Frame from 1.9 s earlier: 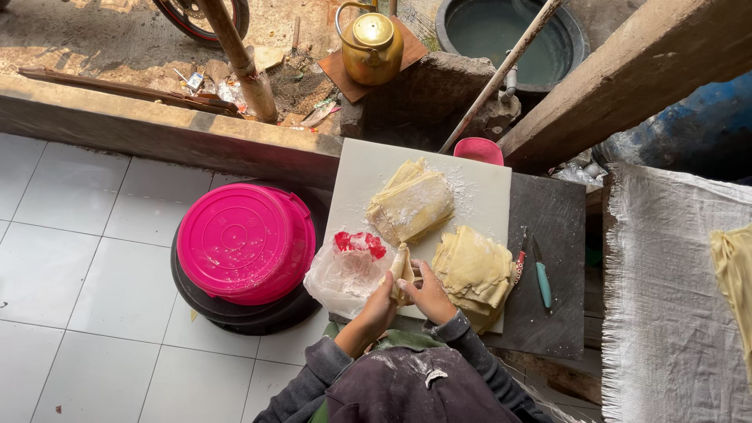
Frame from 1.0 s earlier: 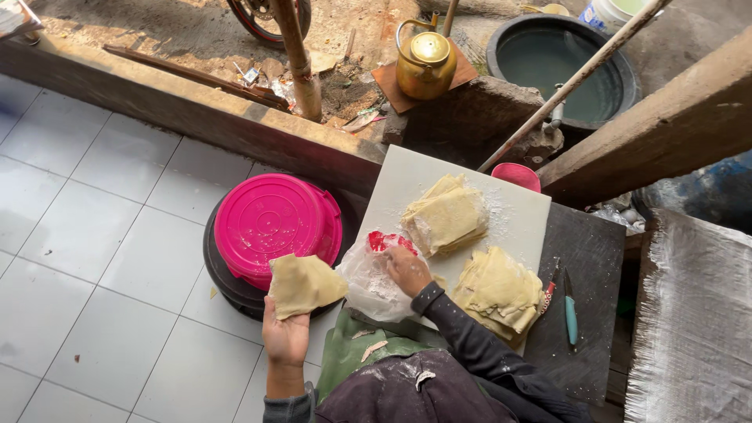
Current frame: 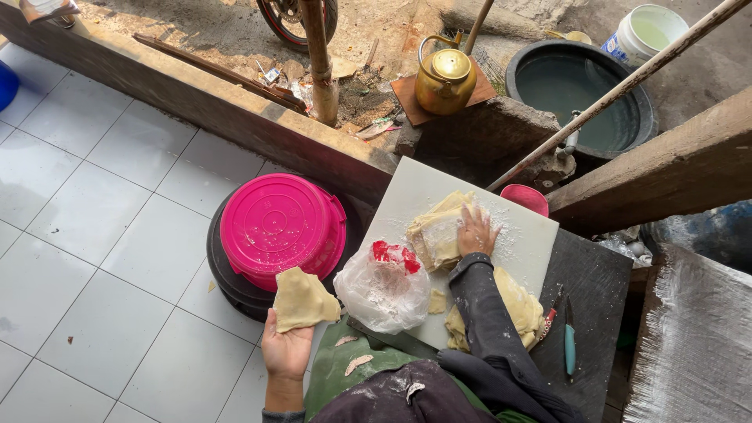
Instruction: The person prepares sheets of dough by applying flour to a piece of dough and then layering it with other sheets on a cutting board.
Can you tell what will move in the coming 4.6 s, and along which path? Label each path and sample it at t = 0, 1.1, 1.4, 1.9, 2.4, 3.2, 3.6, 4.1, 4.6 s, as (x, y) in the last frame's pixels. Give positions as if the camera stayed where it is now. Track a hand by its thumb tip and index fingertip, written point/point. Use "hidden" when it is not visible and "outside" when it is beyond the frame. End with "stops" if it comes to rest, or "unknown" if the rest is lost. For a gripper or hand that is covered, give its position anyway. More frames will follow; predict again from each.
thin dough sheet: (303, 300) (454, 218) stops
left hand: (270, 310)/(288, 289) (389, 287)/(401, 278) (337, 307)/(347, 295) (327, 302)/(336, 288) (327, 300)/(336, 286) (363, 283)/(375, 273) (364, 280)/(375, 270) (362, 278)/(373, 269) (401, 285)/(415, 286)
right hand: (459, 222)/(464, 203) (494, 225)/(503, 216) (387, 288)/(383, 282) (436, 234)/(440, 214) (457, 216)/(463, 199) (505, 273)/(518, 270) (502, 265)/(515, 266) (499, 284)/(511, 266) (495, 282)/(500, 272)

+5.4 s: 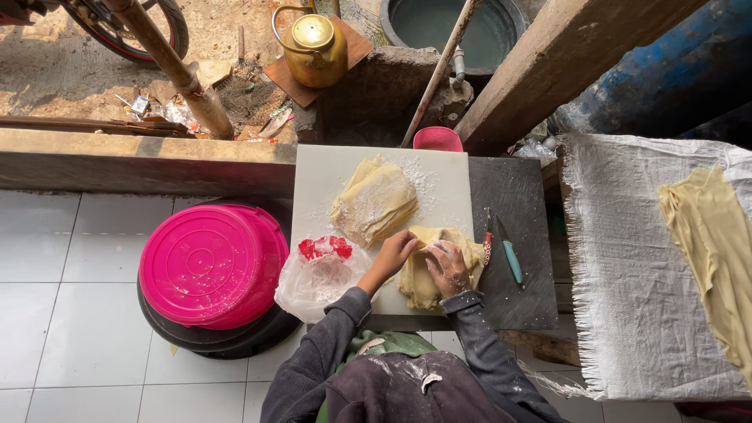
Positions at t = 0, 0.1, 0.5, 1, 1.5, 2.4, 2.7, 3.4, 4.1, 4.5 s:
small knife with red patterned handle: (488, 242) (488, 242) (488, 242) (488, 242) (488, 242) (488, 242) (487, 245) (488, 203) (488, 203) (492, 208)
folded dough sheet: (430, 249) (429, 246) (430, 245) (447, 266) (470, 269) (362, 273) (350, 276) (347, 281) (354, 286) (347, 298)
left hand: (416, 242)/(414, 241) (412, 238)/(411, 240) (421, 246)/(414, 242) (403, 244)/(400, 245) (425, 260)/(426, 246) (347, 271)/(368, 262) (339, 284)/(358, 276) (332, 286)/(352, 276) (368, 295)/(359, 269) (361, 317)/(362, 305)
right hand: (429, 260)/(431, 247) (423, 260)/(432, 245) (426, 251)/(440, 238) (497, 286)/(490, 269) (487, 280)/(483, 263) (433, 269)/(432, 258) (486, 261)/(496, 261) (494, 237)/(498, 231) (394, 277)/(396, 279) (475, 230)/(481, 221)

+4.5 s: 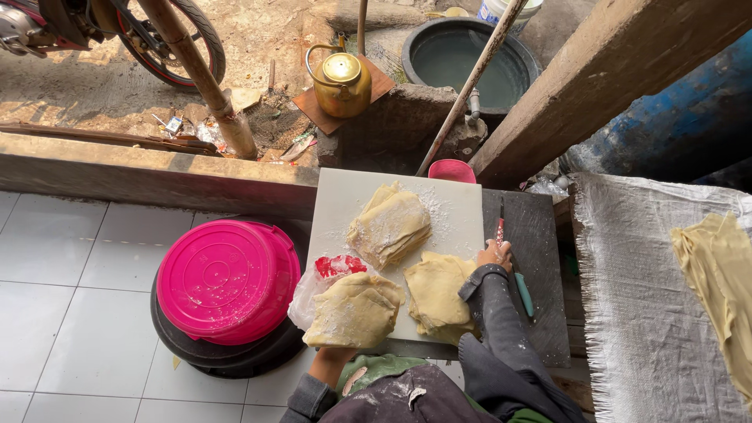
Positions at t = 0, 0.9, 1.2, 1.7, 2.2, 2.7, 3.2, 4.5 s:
folded dough sheet: (354, 310) (376, 289) (391, 290) (396, 291) (405, 282) (394, 283) (391, 286) (262, 309)
left hand: (366, 330)/(368, 317) (328, 278)/(356, 273) (354, 288)/(369, 286) (366, 287)/(371, 277) (394, 294)/(395, 282) (392, 296)/(386, 296) (376, 287)/(377, 286) (228, 324)/(241, 295)
right hand: (482, 249)/(489, 240) (414, 280)/(415, 273) (426, 274)/(433, 265) (440, 283)/(432, 277) (413, 288)/(406, 286) (400, 289)/(395, 293) (409, 282)/(398, 279) (458, 282)/(461, 267)

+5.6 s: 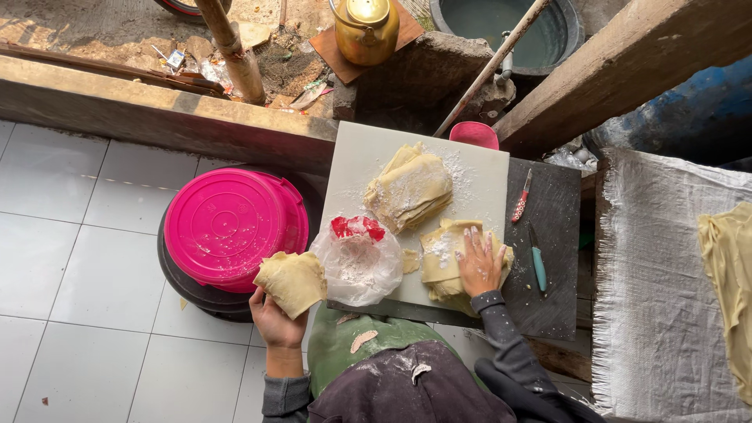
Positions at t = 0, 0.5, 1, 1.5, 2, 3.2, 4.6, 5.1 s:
folded dough sheet: (291, 281) (308, 273) (308, 273) (301, 280) (292, 297) (348, 274) (396, 259) (404, 259)
thin dough sheet: (454, 255) (454, 255) (459, 247) (450, 243) (433, 236) (411, 177) stops
left hand: (259, 286)/(279, 261) (280, 271)/(299, 250) (279, 270)/(299, 252) (271, 280)/(289, 256) (262, 300)/(280, 275) (351, 286)/(350, 273) (393, 271)/(396, 258) (399, 271)/(407, 268)
right hand: (454, 257)/(467, 232) (444, 228)/(453, 211) (470, 244)/(488, 239) (457, 236)/(470, 235) (442, 222)/(441, 217) (363, 281)/(357, 266) (405, 272)/(400, 271) (407, 276)/(418, 263)

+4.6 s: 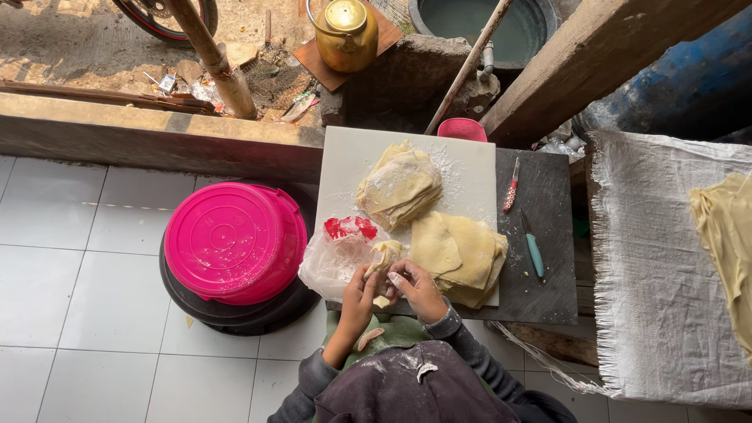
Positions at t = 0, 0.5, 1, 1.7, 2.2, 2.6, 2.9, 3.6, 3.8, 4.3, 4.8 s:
folded dough sheet: (383, 263) (392, 263) (400, 271) (406, 270) (399, 271) (411, 257) (396, 266) (397, 265) (397, 266) (394, 265) (400, 269)
left hand: (381, 276)/(383, 263) (389, 275)/(397, 272) (399, 282)/(404, 279) (392, 267)/(394, 257) (360, 267)/(366, 253) (399, 276)/(396, 258) (396, 276)/(387, 263) (396, 271)/(390, 272) (387, 269)/(388, 269) (394, 270)/(384, 268) (379, 257)/(379, 256)
right hand: (393, 275)/(388, 275) (396, 279)/(406, 266) (417, 280)/(410, 277) (426, 267)/(416, 263) (432, 276)/(424, 255) (397, 288)/(398, 275) (404, 276)/(399, 270) (406, 274)/(402, 263) (413, 269)/(406, 264) (395, 271)/(392, 264) (425, 265)/(419, 254)

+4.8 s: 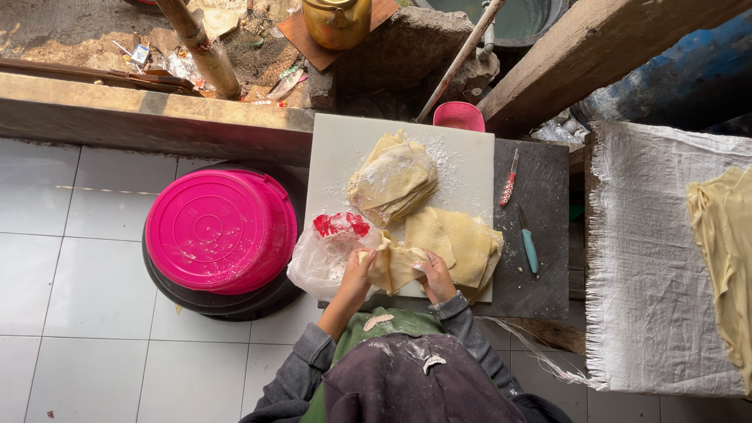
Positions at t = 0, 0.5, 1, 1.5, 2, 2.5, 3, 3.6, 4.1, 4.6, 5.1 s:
folded dough sheet: (394, 264) (389, 263) (395, 219) (387, 181) (388, 174) stops
thin dough sheet: hidden (455, 251) (458, 242) (458, 242) (458, 242) (458, 242) (458, 242) (454, 232) (466, 228) (460, 232) (457, 239)
left hand: (373, 254)/(372, 252) (360, 258)/(367, 248) (370, 209)/(386, 203) (357, 224)/(355, 216) (279, 273)/(278, 265) (279, 287)/(281, 278) (299, 276)/(301, 268) (407, 266)/(409, 251) (431, 259)/(426, 246) (409, 245)/(409, 239) (414, 251)/(412, 250)
right hand: (419, 261)/(413, 249) (499, 255)/(495, 246) (424, 221)/(399, 220) (410, 188)/(409, 179) (349, 253)/(344, 249) (381, 188)/(380, 166) (385, 174)/(393, 150) (472, 242)/(499, 229) (468, 241)/(476, 235) (473, 246)/(483, 236) (419, 262)/(425, 248)

